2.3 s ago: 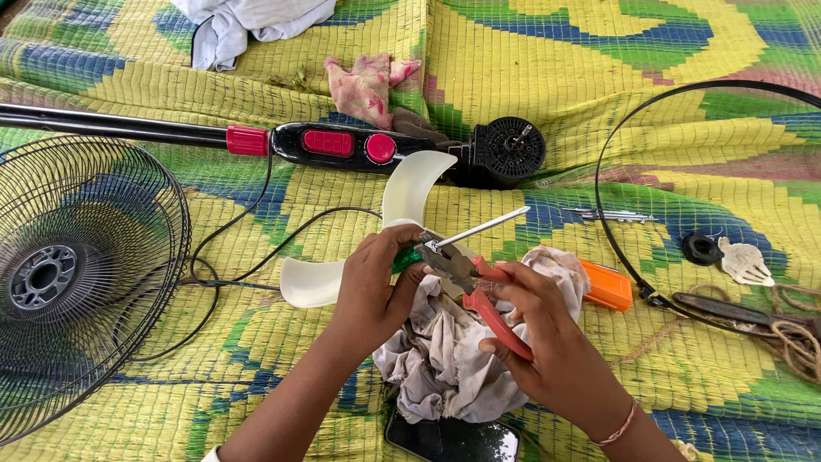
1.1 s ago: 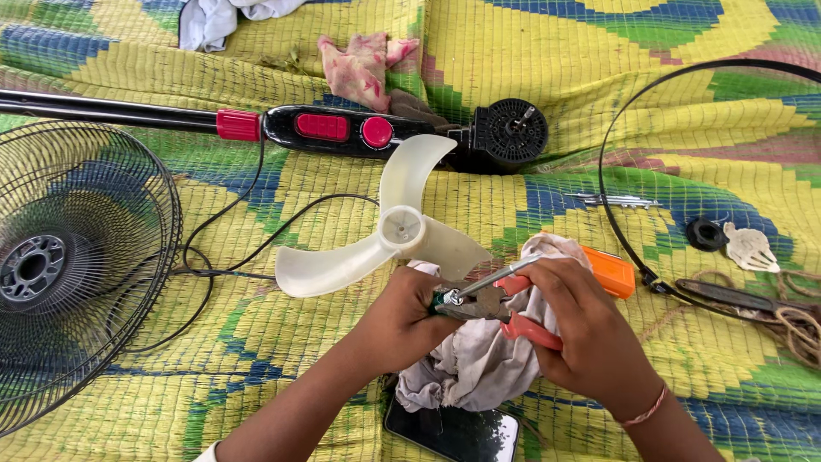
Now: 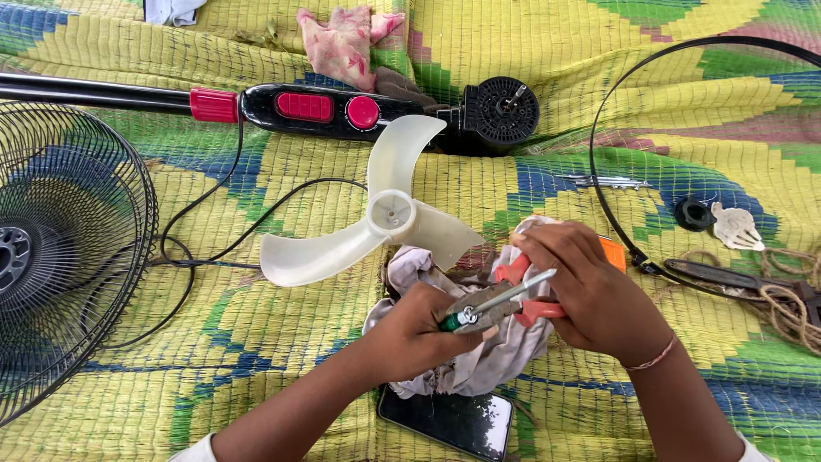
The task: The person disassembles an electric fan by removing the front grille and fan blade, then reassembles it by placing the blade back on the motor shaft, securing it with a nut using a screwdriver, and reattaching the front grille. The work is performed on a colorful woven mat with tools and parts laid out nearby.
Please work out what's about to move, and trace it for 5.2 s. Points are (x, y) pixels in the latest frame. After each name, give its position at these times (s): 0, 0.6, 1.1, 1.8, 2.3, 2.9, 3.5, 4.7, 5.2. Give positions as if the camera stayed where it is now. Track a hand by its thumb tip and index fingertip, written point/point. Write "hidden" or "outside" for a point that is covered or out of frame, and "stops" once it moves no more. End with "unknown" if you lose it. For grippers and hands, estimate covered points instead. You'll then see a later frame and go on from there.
red-handled pliers: (516, 298) (560, 258) (797, 179) (754, 185) stops
green-handled screwdriver: (472, 313) (463, 299) (437, 262) (424, 239) (479, 241) (548, 251) (629, 302) (607, 288) (607, 288)
white three-blade fan propeller: (391, 213) (391, 213) (391, 213) (391, 213) (391, 213) (391, 213) (389, 208) outside hidden
small white plastic piece: (736, 227) (736, 227) (737, 209) (811, 192) outside outside hidden hidden hidden
left hand: (479, 340)/(467, 348) (482, 331)/(451, 342) (460, 289)/(439, 308) (439, 252)/(447, 263) (472, 292)/(471, 234) (479, 333)/(475, 233) (386, 247)/(361, 194) (394, 214)/(362, 153) (210, 182)/(130, 156)
right hand: (533, 308)/(520, 236) (565, 265)/(554, 232) (757, 200)/(762, 183) (800, 218)/(804, 189) (499, 282)/(503, 233) (555, 246)/(553, 230) (624, 255)/(636, 249) (773, 180)/(737, 181) unknown

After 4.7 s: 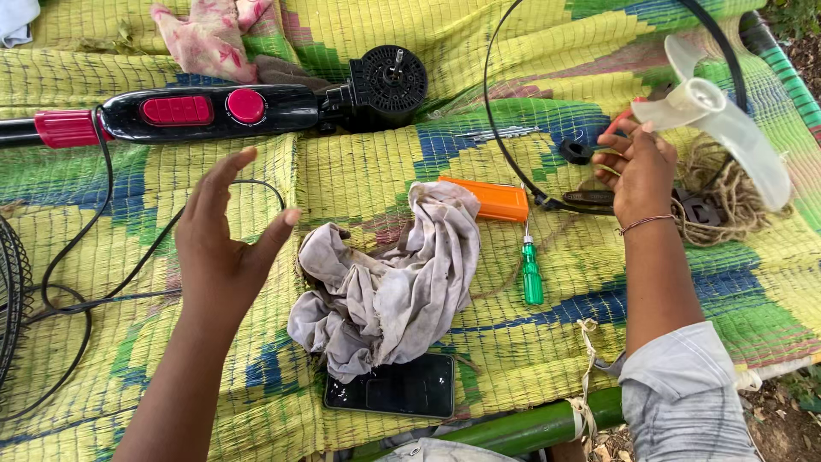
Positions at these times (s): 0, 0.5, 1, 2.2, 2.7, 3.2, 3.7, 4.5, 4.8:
white three-blade fan propeller: (700, 99) hidden hidden (668, 106) stops
black wire grille with perforated hub: (8, 314) (8, 314) outside (360, 123) (395, 83) (389, 59) (409, 56) (393, 78) (393, 75)
left hand: (299, 214)/(246, 155) (82, 216)/outside outside (371, 292)/(405, 264) (340, 249)/(329, 200) (323, 228)/(265, 165) (332, 246)/(276, 168) (333, 248)/(297, 180) (312, 223)/(278, 169)

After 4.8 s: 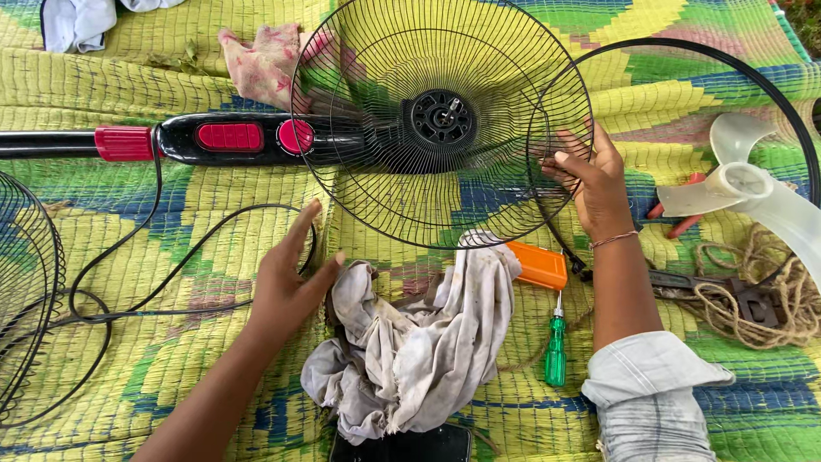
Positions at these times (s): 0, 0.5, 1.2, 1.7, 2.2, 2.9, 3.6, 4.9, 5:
black wire grille with perforated hub: (441, 117) (431, 94) (437, 70) (433, 109) (428, 100) (433, 98) (437, 107) stops
black plastic rim ring: (675, 164) (675, 164) (675, 164) (675, 164) (738, 123) (701, 125) stops
left hand: (340, 260)/(314, 203) (304, 129)/(279, 104) (292, 117)/(270, 98) (299, 137)/(293, 118) (289, 127)/(284, 109) (294, 125)/(297, 113) (295, 128)/(308, 121) (312, 169)/(311, 139) (313, 170)/(311, 137)
right hand: (561, 155)/(575, 112) (560, 132)/(594, 98) (598, 118)/(612, 98) (534, 221)/(587, 121) (603, 191)/(618, 128) (547, 157)/(575, 108) (559, 166)/(582, 121) (561, 159)/(584, 121) (557, 161)/(577, 121)

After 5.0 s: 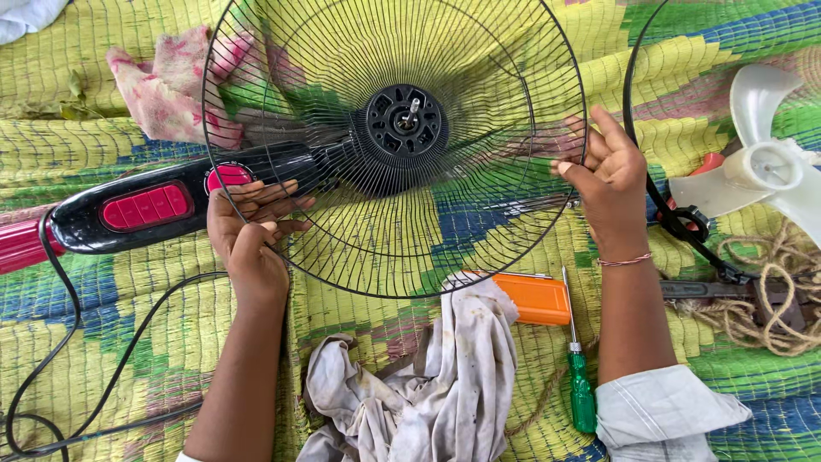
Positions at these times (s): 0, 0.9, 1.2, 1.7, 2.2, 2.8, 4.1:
left hand: (265, 226)/(255, 183) (237, 201)/(259, 197) (241, 209)/(261, 198) (242, 203)/(261, 203) (251, 198)/(266, 210) (238, 186)/(249, 177) (210, 179)/(248, 158)
right hand: (565, 164)/(588, 106) (567, 160)/(588, 107) (570, 158)/(583, 109) (571, 152)/(577, 109) (580, 153)/(586, 119) (566, 156)/(593, 105) (584, 125)/(605, 97)

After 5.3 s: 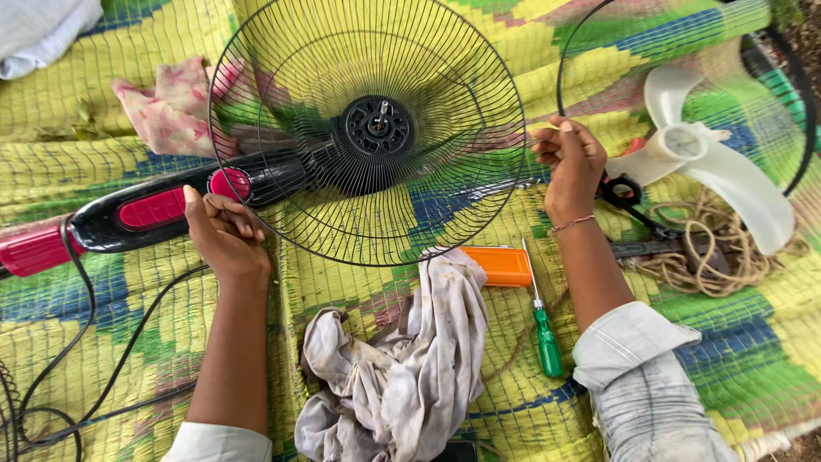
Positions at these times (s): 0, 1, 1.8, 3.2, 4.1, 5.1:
black wire grille with perforated hub: (377, 127) (377, 127) (377, 127) (372, 127) (197, 48) (61, 86)
left hand: (182, 194)/(231, 214) (187, 196)/(234, 213) (187, 192)/(234, 206) (255, 195)/(247, 162) (80, 207)/(52, 161) (52, 196)/(49, 201)
right hand: (566, 125)/(553, 120) (538, 199)/(535, 191) (556, 194)/(554, 184) (543, 191)/(543, 178) (533, 198)/(533, 184) (537, 190)/(535, 186)

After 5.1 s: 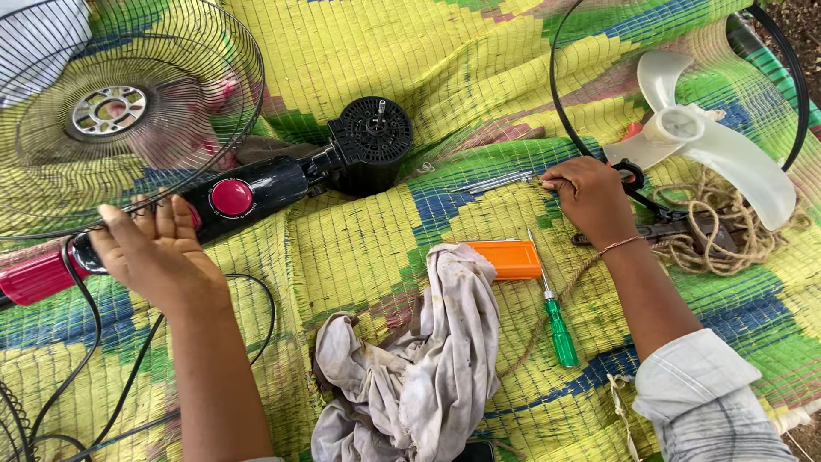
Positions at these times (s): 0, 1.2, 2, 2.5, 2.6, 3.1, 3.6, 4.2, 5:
black wire grille with perforated hub: (109, 110) (130, 146) stops
black and red fan stand with motor: (199, 209) (143, 226) (173, 426) (153, 413) (150, 415) (147, 423) (138, 409) (138, 339) (173, 455)
left hand: (104, 211)/(93, 220) (343, 94)/(353, 98) (443, 380)/(438, 309) (431, 352)/(373, 263) (441, 349)/(381, 264) (416, 355)/(337, 239) (359, 314)/(338, 263) (299, 280)/(256, 251) (287, 318)/(275, 324)
right hand: (549, 180)/(547, 177) (575, 223)/(577, 214) (553, 245)/(554, 239) (480, 270)/(482, 261) (467, 274)/(463, 268) (473, 265)/(476, 258) (380, 320)/(381, 316) (416, 195)/(413, 189) (467, 239)/(463, 231)

